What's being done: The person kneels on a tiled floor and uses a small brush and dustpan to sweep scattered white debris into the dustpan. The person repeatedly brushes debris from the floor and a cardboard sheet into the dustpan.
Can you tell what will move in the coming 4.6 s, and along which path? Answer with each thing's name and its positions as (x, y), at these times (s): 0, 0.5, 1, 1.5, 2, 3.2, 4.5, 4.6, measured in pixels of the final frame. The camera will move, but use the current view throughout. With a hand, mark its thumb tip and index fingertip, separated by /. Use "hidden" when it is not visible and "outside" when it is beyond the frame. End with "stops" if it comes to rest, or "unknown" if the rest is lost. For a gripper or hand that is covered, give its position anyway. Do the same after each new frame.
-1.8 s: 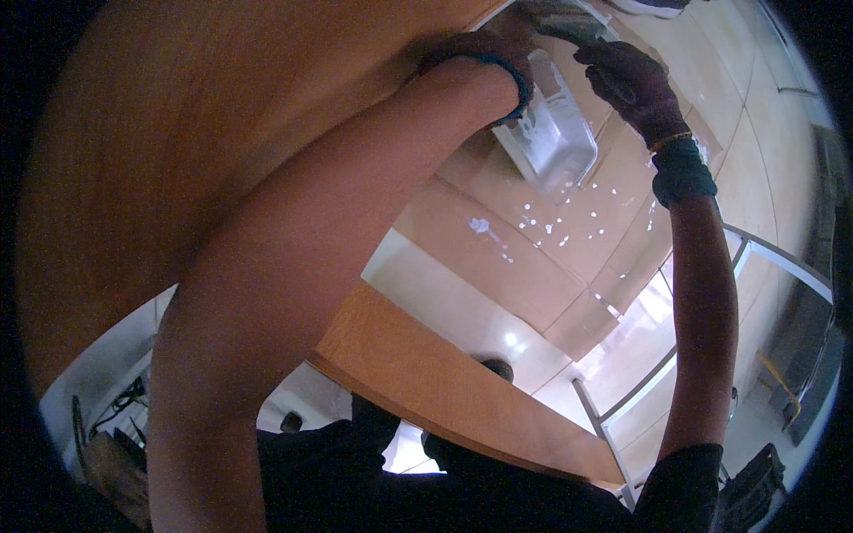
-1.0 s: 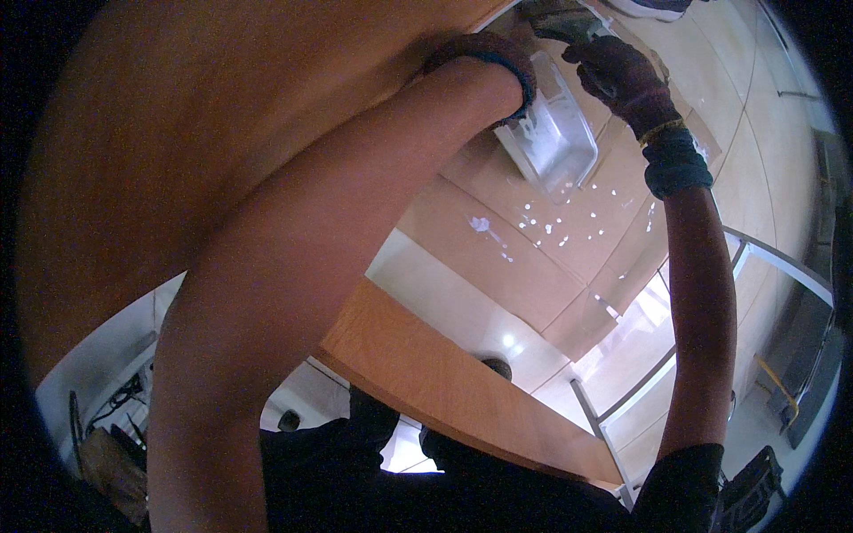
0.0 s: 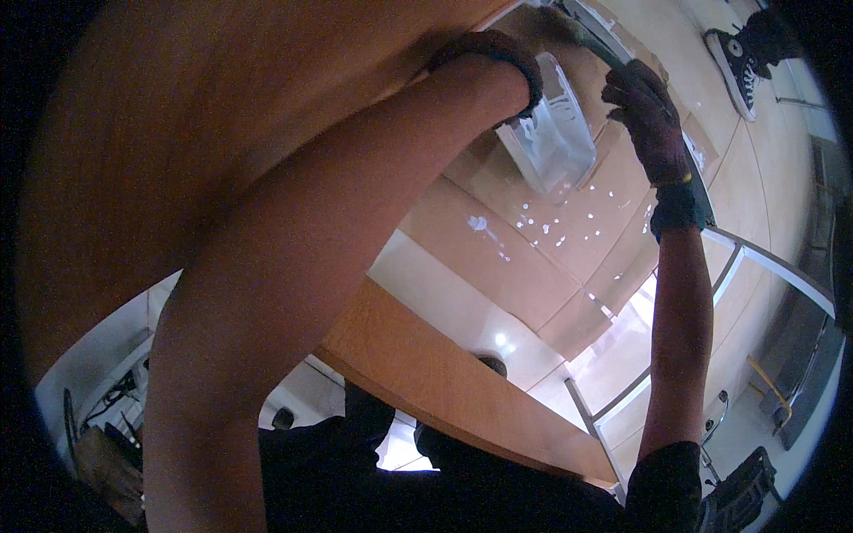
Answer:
green-handled paintbrush: (589, 40) (608, 76) (610, 47) (612, 51) (614, 66) (590, 51) (613, 68) (600, 56)
left hand: (484, 109)/(481, 92) (496, 106)/(493, 90) (502, 104)/(498, 87) (507, 99)/(505, 82) (501, 102)/(499, 84) (505, 103)/(486, 87) (501, 93)/(491, 86) (503, 92)/(489, 84)
right hand: (637, 90)/(624, 68) (638, 129)/(644, 106) (635, 107)/(636, 103) (637, 89)/(637, 83) (633, 109)/(642, 99) (610, 95)/(613, 75) (621, 111)/(627, 88) (615, 103)/(619, 80)

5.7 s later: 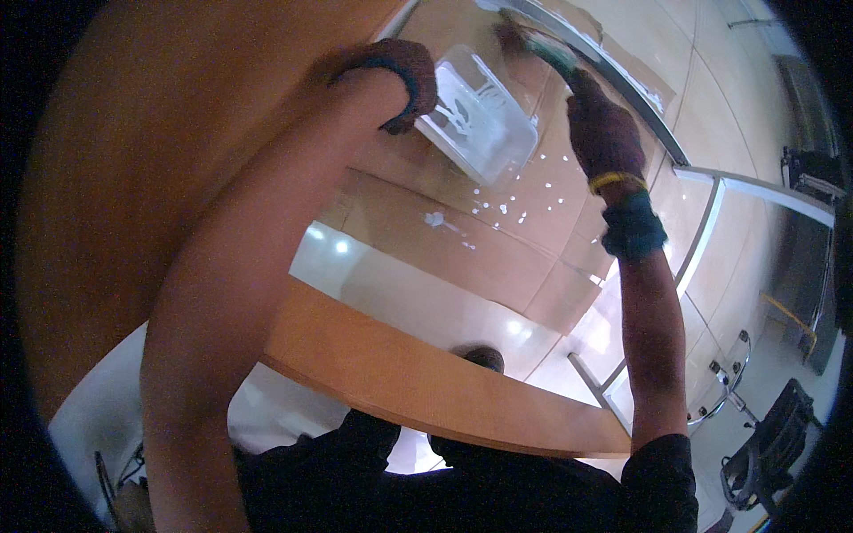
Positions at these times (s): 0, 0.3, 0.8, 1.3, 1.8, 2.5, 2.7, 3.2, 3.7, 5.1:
green-handled paintbrush: (549, 55) (600, 83) (606, 93) (621, 106) (627, 109) (604, 88) (594, 72) (598, 82) (597, 81) (593, 77)
left hand: (395, 111)/(398, 98) (394, 114)/(394, 101) (384, 113)/(382, 110) (384, 111)/(378, 103) (386, 116)/(388, 105) (391, 109)/(393, 100) stops
right hand: (578, 101)/(581, 80) (612, 128)/(615, 108) (616, 133)/(622, 115) (625, 147)/(632, 128) (640, 151)/(645, 137) (624, 139)/(628, 117) (611, 122)/(615, 96) (616, 138)/(615, 107) (613, 133)/(615, 103) (619, 124)/(617, 96)

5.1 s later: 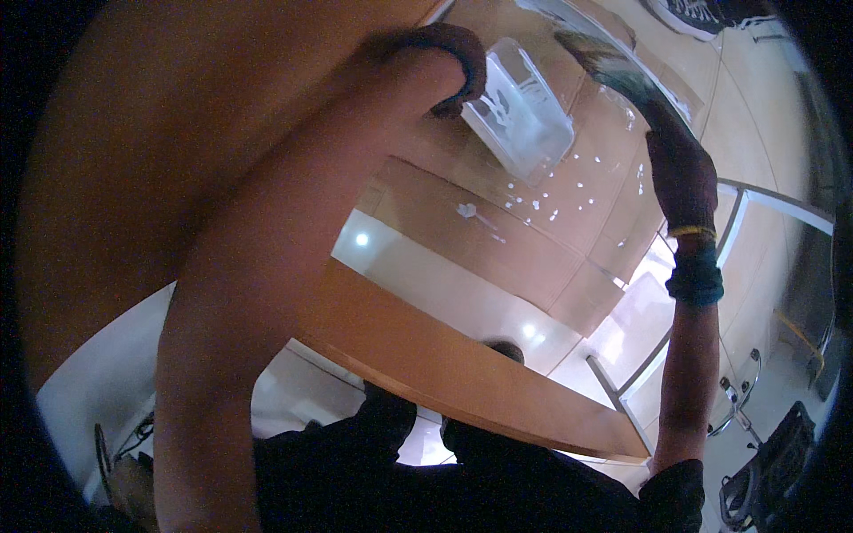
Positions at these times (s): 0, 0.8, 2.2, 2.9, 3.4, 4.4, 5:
green-handled paintbrush: (626, 80) (527, 10) (525, 10) (527, 6) (572, 35) (534, 12) (553, 9)
left hand: (421, 95)/(429, 90) (471, 83)/(453, 69) unknown
right hand: (651, 128)/(649, 101) (557, 44)/(554, 23) (554, 44)/(548, 24) (573, 44)/(561, 21) (590, 92)/(582, 87) (544, 56)/(552, 50) (566, 65)/(573, 54)

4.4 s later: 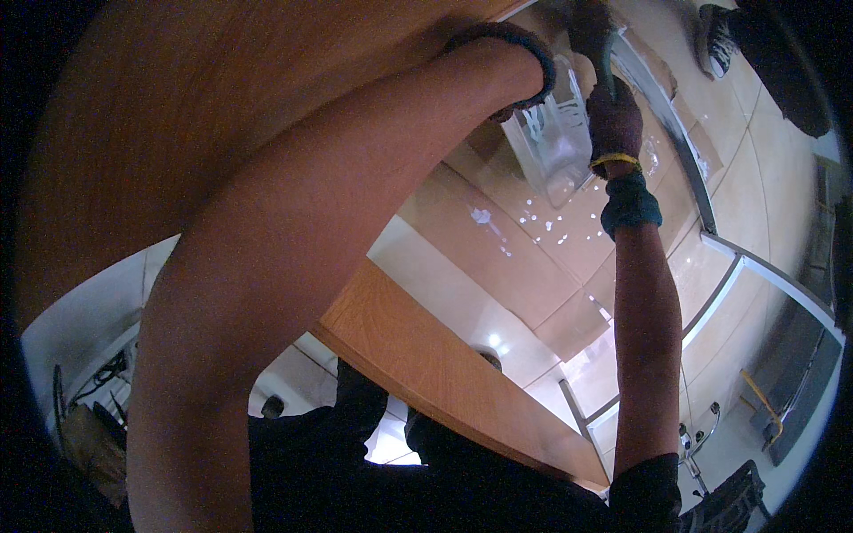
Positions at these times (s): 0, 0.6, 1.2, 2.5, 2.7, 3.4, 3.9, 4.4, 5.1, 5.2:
green-handled paintbrush: (596, 43) (616, 46) (662, 182) (623, 173) (633, 170) (646, 186) (692, 188) (725, 178) (691, 166) (700, 187)
clear plastic paint tray: (552, 136) (555, 138) (556, 127) (554, 122) (554, 120) (548, 113) (557, 131) (561, 147) (559, 144) (573, 156)
left hand: (508, 82)/(503, 71) (521, 72)/(513, 63) (520, 60)/(511, 52) (517, 68)/(510, 57) (513, 70)/(507, 59) (485, 67)/(488, 57) (485, 92)/(496, 81) (476, 115)/(480, 106) (498, 120)/(481, 118) (491, 119)/(488, 114)
right hand: (593, 87)/(602, 83) (613, 102)/(622, 94) (716, 245)/(714, 226) (674, 228)/(676, 202) (691, 230)/(691, 205) (705, 245)/(705, 216) (739, 259)/(742, 232) (760, 246)/(764, 222) (710, 229)/(712, 207) (708, 244)/(711, 221)

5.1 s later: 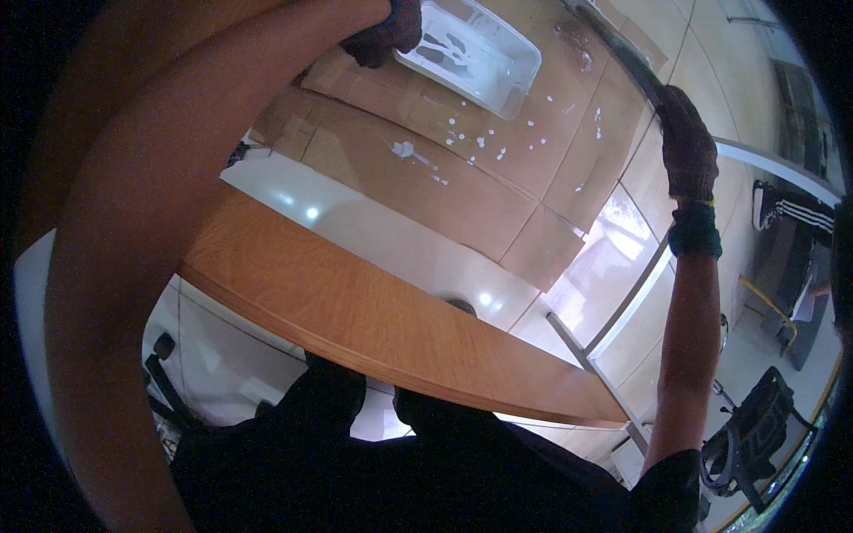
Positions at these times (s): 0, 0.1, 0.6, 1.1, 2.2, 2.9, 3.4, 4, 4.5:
green-handled paintbrush: (629, 57) (644, 76) (625, 56) (606, 36) (593, 34) (631, 65) (611, 47) (615, 40) (619, 47)
clear plastic paint tray: (469, 56) (488, 64) (467, 53) (473, 55) (477, 53) stops
left hand: (397, 49)/(381, 53) (390, 50)/(388, 48) (355, 48)/(371, 45) (360, 47)/(374, 44) (368, 47)/(375, 48) (371, 56)/(372, 52) (409, 47)/(385, 52) (415, 38)/(391, 51) (399, 46)/(383, 47)
right hand: (669, 118)/(664, 94) (671, 134)/(666, 108) (649, 123)/(648, 96) (634, 99)/(625, 68) (614, 91)/(610, 62) (648, 124)/(649, 100) (629, 107)/(628, 80) (634, 97)/(622, 67) (633, 108)/(627, 77)

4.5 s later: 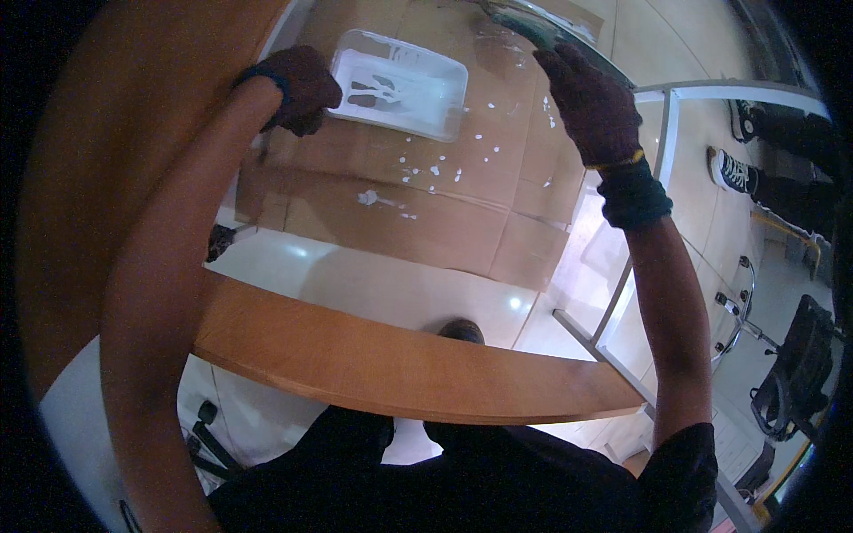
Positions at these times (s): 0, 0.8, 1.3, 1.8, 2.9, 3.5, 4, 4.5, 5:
green-handled paintbrush: (532, 29) (550, 33) (553, 38) (560, 46) (596, 86) (539, 76) (539, 65) (580, 77) (589, 84)
right hand: (567, 86)/(549, 57) (585, 89)/(571, 60) (587, 97)/(572, 66) (594, 105)/(585, 77) (650, 122)/(633, 115) (561, 133)/(553, 127) (558, 99)/(565, 83) (588, 103)/(595, 92) (595, 107)/(602, 97)

